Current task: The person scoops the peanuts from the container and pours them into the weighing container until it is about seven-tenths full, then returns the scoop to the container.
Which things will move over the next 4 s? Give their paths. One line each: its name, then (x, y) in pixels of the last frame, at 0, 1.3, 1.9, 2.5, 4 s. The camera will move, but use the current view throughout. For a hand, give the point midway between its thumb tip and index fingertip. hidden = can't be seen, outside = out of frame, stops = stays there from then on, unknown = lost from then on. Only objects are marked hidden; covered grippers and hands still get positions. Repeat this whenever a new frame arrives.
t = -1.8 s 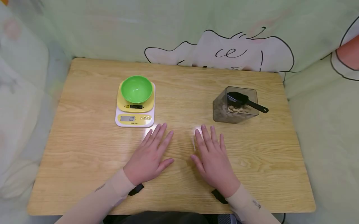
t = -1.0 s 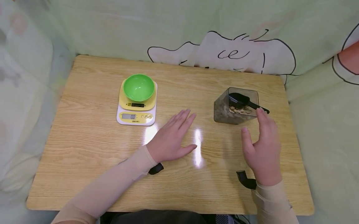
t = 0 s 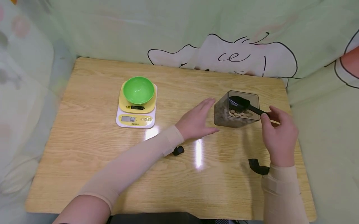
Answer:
black plastic scoop: (245, 105) (244, 105) (236, 108) (239, 112) (224, 115)
translucent gray peanut container: (237, 110) (240, 110) (234, 113) (223, 117) (213, 121)
left hand: (225, 113) (241, 106) (234, 109) (224, 114) (212, 119)
right hand: (276, 109) (274, 110) (264, 111) (268, 113) (253, 114)

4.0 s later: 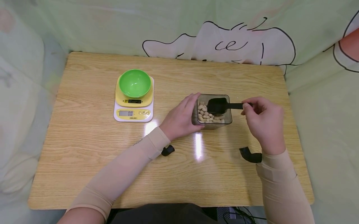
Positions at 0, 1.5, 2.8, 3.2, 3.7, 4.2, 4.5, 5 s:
black plastic scoop: (223, 106) (222, 109) (211, 108) (213, 108) (216, 109) (218, 109) (220, 109) (223, 108)
right hand: (252, 104) (248, 107) (236, 106) (238, 105) (241, 107) (243, 107) (246, 107) (250, 107)

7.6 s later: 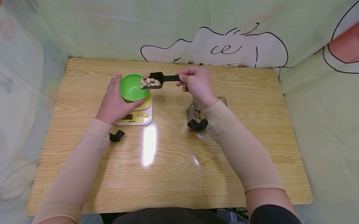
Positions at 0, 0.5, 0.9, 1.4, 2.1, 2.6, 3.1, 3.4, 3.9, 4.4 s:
black plastic scoop: (159, 80) (153, 80) (152, 80) (151, 79) (151, 79) (155, 78) (175, 76) (190, 81) (211, 90) (221, 99)
scoopful of peanuts: (150, 82) (144, 84) (137, 90) (135, 91) stops
right hand: (186, 76) (179, 75) (178, 74) (173, 73) (175, 73) (182, 73) (204, 73) (221, 80) (241, 91) (250, 100)

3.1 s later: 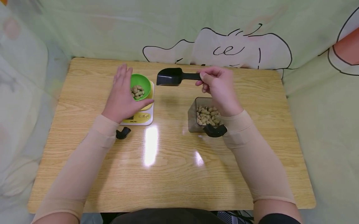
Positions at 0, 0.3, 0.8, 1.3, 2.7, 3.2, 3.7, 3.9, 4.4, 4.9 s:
black plastic scoop: (176, 77) (192, 82) (213, 91) (222, 100) (220, 113) (216, 113) (210, 113) (209, 114) stops
left hand: (151, 83) (162, 85) (184, 94) (193, 104) (208, 112) stops
right hand: (206, 74) (223, 81) (243, 92) (253, 101) (244, 107) (243, 109) (235, 110) (233, 111) stops

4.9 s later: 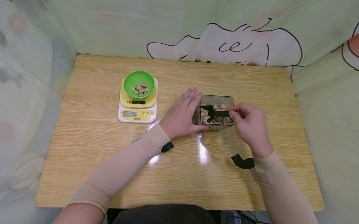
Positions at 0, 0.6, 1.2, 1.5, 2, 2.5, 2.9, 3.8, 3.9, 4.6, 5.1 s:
black plastic scoop: (211, 113) (217, 111) (220, 110) (222, 110) (226, 108) (227, 104) (222, 100) (199, 85) (196, 84) (177, 76) (164, 77)
scoopful of peanuts: (205, 115) (207, 112) (208, 111) (210, 110) (214, 108) (214, 105) (209, 100) (187, 87) (183, 85) (165, 78) (153, 80)
right hand: (237, 110) (246, 108) (247, 108) (248, 109) (252, 108) (254, 105) (249, 99) (228, 82) (224, 81) (205, 71) (191, 71)

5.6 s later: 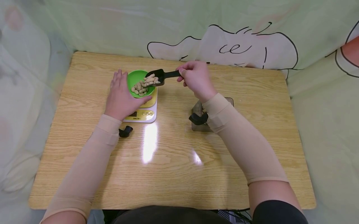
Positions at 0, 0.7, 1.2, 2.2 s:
black plastic scoop: (160, 77) (159, 72) (157, 69) (183, 69)
right hand: (186, 71) (184, 66) (181, 63) (213, 65)

